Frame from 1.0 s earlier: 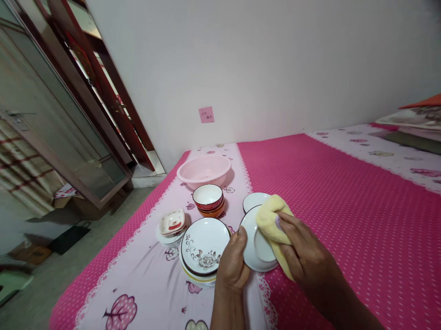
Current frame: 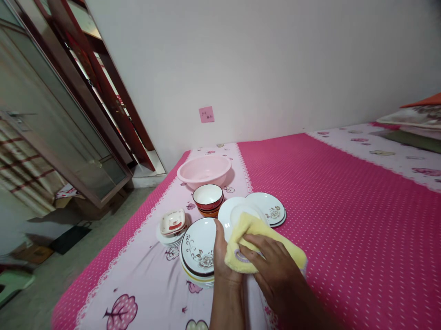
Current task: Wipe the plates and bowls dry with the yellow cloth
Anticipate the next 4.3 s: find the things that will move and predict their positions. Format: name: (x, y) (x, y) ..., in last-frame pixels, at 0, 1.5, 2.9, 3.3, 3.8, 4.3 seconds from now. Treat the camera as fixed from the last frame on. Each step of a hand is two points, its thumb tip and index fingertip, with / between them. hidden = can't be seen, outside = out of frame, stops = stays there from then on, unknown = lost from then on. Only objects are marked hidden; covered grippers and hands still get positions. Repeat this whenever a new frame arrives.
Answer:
yellow cloth: (256, 241) (270, 225) (269, 224) (261, 231) (258, 265) (261, 285)
small white plate with brown flowers: (241, 223) (260, 233) (254, 234) (245, 229) (248, 229) (240, 227)
left hand: (220, 217)/(251, 213) (237, 220)/(257, 213) (232, 218)/(252, 212) (223, 219)/(242, 210) (223, 218)/(240, 212) (214, 218)/(231, 208)
right hand: (256, 260)/(239, 250) (275, 242)/(260, 226) (273, 246)/(260, 228) (268, 256)/(248, 240) (266, 269)/(263, 276) (258, 261)/(262, 266)

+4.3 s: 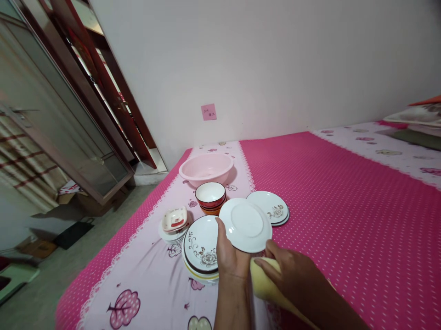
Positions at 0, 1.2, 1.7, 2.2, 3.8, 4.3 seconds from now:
yellow cloth: (266, 282) (286, 274) (297, 277) hidden hidden (285, 267)
small white plate with brown flowers: (245, 225) (279, 211) (275, 219) (277, 218) (268, 205) (268, 205)
left hand: (219, 215)/(235, 205) (241, 213)/(244, 210) (267, 222)/(261, 220) (267, 223)/(264, 219) (270, 226)/(275, 225) (265, 232)/(266, 234)
right hand: (263, 258)/(267, 263) (285, 228)/(280, 235) (284, 230)/(278, 238) unknown

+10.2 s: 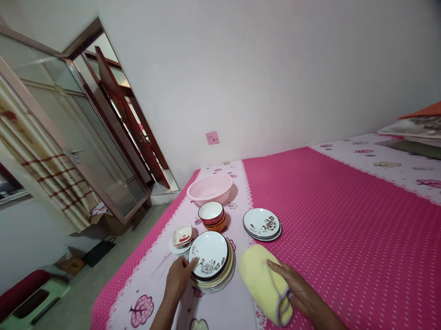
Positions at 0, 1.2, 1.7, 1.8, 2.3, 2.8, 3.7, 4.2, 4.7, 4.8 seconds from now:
yellow cloth: (265, 280) (261, 273) (264, 279) (271, 277) (296, 196) (260, 231) (270, 231) (283, 239) (270, 235) (267, 234)
white black-rimmed plate with rose and vines: (208, 254) (235, 219) (246, 233) (244, 233) (244, 238) (248, 239) (266, 255) (251, 240) (271, 246) (274, 249)
left hand: (197, 257)/(187, 268) (226, 227)/(222, 214) (238, 239)/(238, 223) (233, 235)/(234, 224) (221, 231)/(233, 222) (229, 232)/(240, 224) (246, 234)/(256, 229) (229, 232)/(241, 224) (245, 237)/(253, 233) (248, 237)/(256, 232)
right hand: (266, 261)/(261, 263) (269, 255)/(258, 260) (272, 266)/(267, 258) (279, 258)/(277, 252) (296, 205)/(305, 196) (258, 243)/(257, 235) (263, 237)/(252, 231) (279, 253)/(265, 246) unknown

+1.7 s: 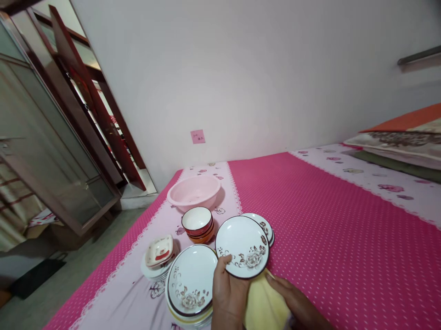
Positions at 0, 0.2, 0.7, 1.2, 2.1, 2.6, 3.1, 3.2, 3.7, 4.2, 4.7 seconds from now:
yellow cloth: (265, 304) (271, 299) (307, 203) (260, 245) (273, 244) (285, 252) (273, 249) (270, 249) (290, 240) (287, 237) (283, 234)
white black-rimmed plate with rose and vines: (242, 247) (239, 247) (240, 253) (245, 254) (270, 276) (250, 256) (275, 264) (279, 268) (256, 257) (253, 255) (268, 267)
left hand: (232, 254)/(230, 234) (226, 250)/(226, 235) (211, 244)/(225, 233) (221, 245)/(234, 235) (242, 249)/(255, 242) (222, 247)/(236, 235) (241, 252)/(251, 247) (245, 252)/(256, 246) (226, 247)/(240, 235) (224, 246)/(247, 242) (236, 248)/(254, 239)
right hand: (274, 287)/(265, 275) (280, 275)/(274, 265) (309, 214)/(315, 203) (259, 260)/(256, 249) (266, 252)/(252, 245) (282, 270)/(264, 262) unknown

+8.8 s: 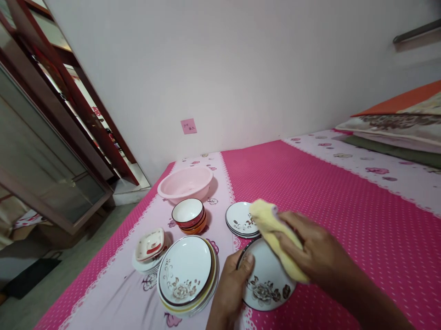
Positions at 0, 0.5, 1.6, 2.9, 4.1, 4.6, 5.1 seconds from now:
yellow cloth: (277, 238) (268, 245) (269, 263) (262, 256) (257, 253) (256, 255) (252, 253)
white black-rimmed plate with rose and vines: (266, 274) (260, 276) (265, 291) (233, 264) (227, 243) (239, 283) (221, 253)
left hand: (255, 253)/(264, 248) (253, 253)/(262, 243) (249, 261)/(256, 258) (212, 241)/(215, 230) (206, 236)/(200, 226) (226, 246)/(233, 245) (198, 236)/(198, 230)
right hand: (282, 230)/(274, 224) (272, 244)/(256, 225) (258, 260)/(247, 236) (246, 245)/(244, 237) (246, 236)/(239, 229) (248, 262)/(237, 244) (241, 239)/(234, 232)

